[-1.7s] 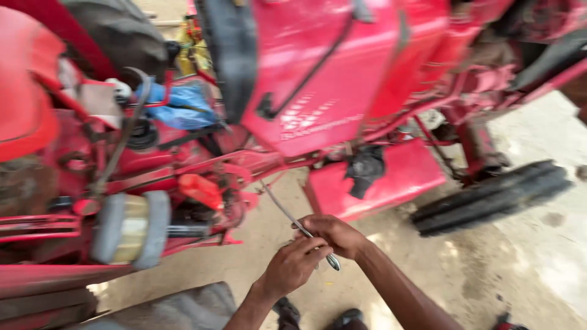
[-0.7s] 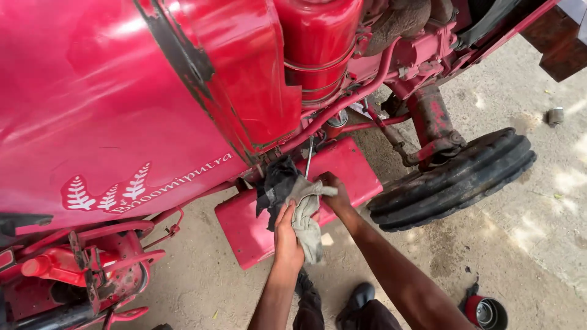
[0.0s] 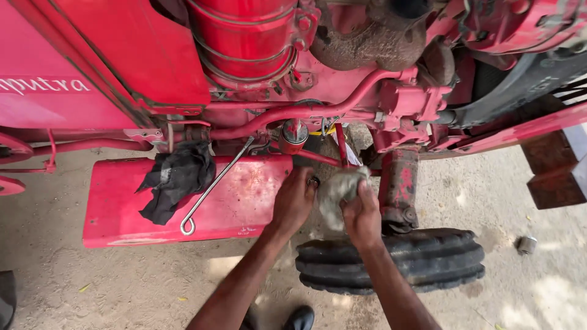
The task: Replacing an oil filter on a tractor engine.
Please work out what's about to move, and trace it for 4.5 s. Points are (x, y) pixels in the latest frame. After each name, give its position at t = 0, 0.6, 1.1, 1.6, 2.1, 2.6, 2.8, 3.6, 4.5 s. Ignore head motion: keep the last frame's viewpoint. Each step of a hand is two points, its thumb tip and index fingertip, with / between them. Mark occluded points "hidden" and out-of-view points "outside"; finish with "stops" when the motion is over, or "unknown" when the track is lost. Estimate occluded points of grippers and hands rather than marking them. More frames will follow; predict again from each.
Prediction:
light grey-green rag: (340, 194) (313, 133) (311, 153) (295, 122) (293, 123) (300, 143) (303, 149) (306, 147) (304, 152)
left hand: (313, 181)/(307, 176) (299, 143)/(292, 141) (298, 135)/(291, 136) stops
right hand: (362, 183)/(347, 180) (308, 131)/(308, 126) (315, 152)/(310, 149) (301, 148)/(296, 139) (309, 151)/(299, 139) (315, 130)/(307, 128) (311, 133)/(301, 128) (311, 133)/(297, 126) (300, 150)/(300, 152)

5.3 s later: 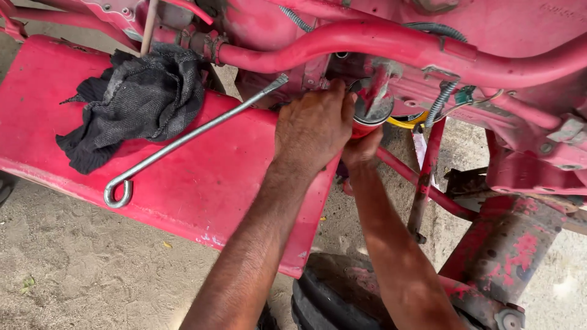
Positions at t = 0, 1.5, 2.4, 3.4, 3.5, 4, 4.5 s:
light grey-green rag: hidden hidden (383, 122) (400, 142) (402, 142) (415, 190) (454, 178)
left hand: (349, 97)/(335, 99) (336, 116)/(350, 89) (415, 125)/(393, 112) (348, 113)/(363, 87) (344, 119)/(356, 96) (395, 179)/(409, 165) (447, 217)/(433, 197)
right hand: (380, 113)/(358, 95) (417, 198)/(412, 188) (411, 217)/(416, 209) (413, 210)/(409, 197) (412, 210)/(405, 195) (445, 180)/(444, 166) (466, 171)/(458, 164)

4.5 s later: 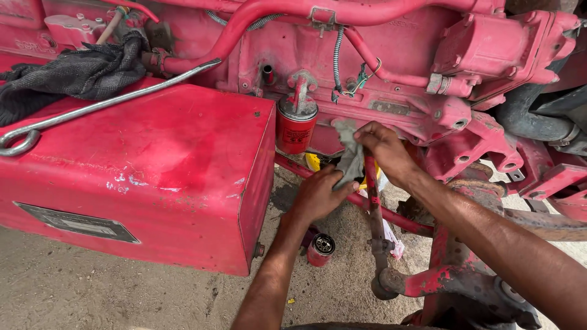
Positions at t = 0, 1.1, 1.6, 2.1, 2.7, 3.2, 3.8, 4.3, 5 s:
light grey-green rag: (349, 154) (329, 170) (332, 169) (337, 179) (334, 175) (329, 170) (329, 179) (322, 189) (307, 138)
left hand: (354, 182)/(344, 179) (316, 161)/(293, 131) (315, 162)/(293, 132) (316, 162)/(291, 132) (316, 163)/(292, 132) (317, 165)/(291, 132) (315, 166)/(290, 134) (312, 165)/(290, 134) (312, 162)/(283, 136)
right hand: (353, 145)/(349, 146) (319, 113)/(322, 114) (326, 112)/(325, 118) (329, 113)/(325, 112) (325, 116)/(322, 112) (321, 120)/(321, 117) (313, 125)/(314, 119) (290, 133)/(292, 123) (299, 109)/(304, 100)

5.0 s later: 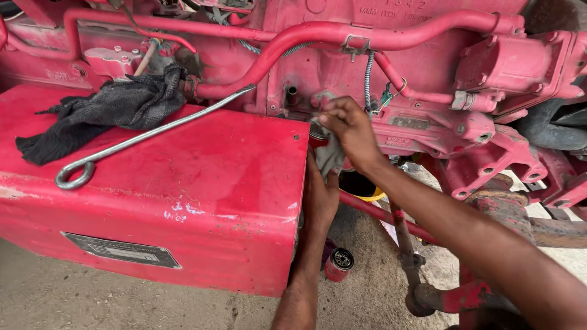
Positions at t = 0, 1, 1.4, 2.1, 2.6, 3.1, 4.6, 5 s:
light grey-green rag: (328, 147) (318, 147) (321, 156) (338, 152) (328, 180) (304, 150) (327, 125) (314, 174)
left hand: (333, 170)/(303, 146) (327, 175)/(325, 156) (328, 177)/(326, 159) (327, 177)/(313, 153) (324, 186)/(312, 169) (295, 158)/(284, 152) (335, 173)/(344, 167) (325, 180)/(322, 171)
right hand: (320, 118)/(324, 109) (331, 150)/(334, 135) (330, 171)/(320, 157) (336, 151)/(323, 150) (335, 169)/(324, 181) (346, 210)/(339, 196) (334, 126)/(335, 114) (336, 162)/(326, 149)

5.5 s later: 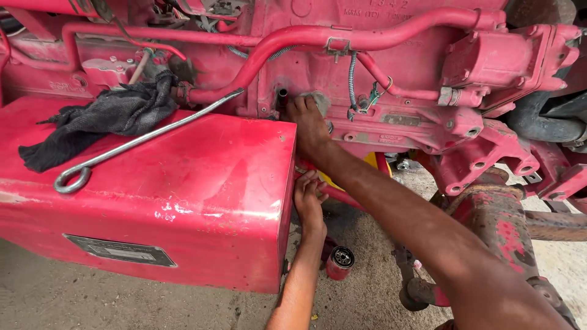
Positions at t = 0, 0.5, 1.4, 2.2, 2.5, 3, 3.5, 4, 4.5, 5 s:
light grey-green rag: (316, 103) (352, 163) (291, 80) (293, 104) (350, 166) (368, 196) (356, 219) (385, 210) (329, 225) (302, 202)
left hand: (310, 182)/(311, 172) (313, 177)/(314, 168) (311, 177)/(313, 171) (315, 176)/(319, 169) (325, 171)/(334, 167) (341, 193)/(346, 186) (339, 195)/(344, 188) (353, 207)/(353, 198) (319, 213)/(328, 212) (277, 193)/(287, 185)
right hand: (292, 137)/(291, 121) (357, 153)/(350, 142) (292, 95)/(288, 73) (303, 116)/(295, 101) (353, 170)/(343, 156) (389, 181)/(387, 176) (361, 197)/(353, 179) (376, 184)/(372, 183) (335, 223)/(328, 214) (347, 230)/(344, 216)

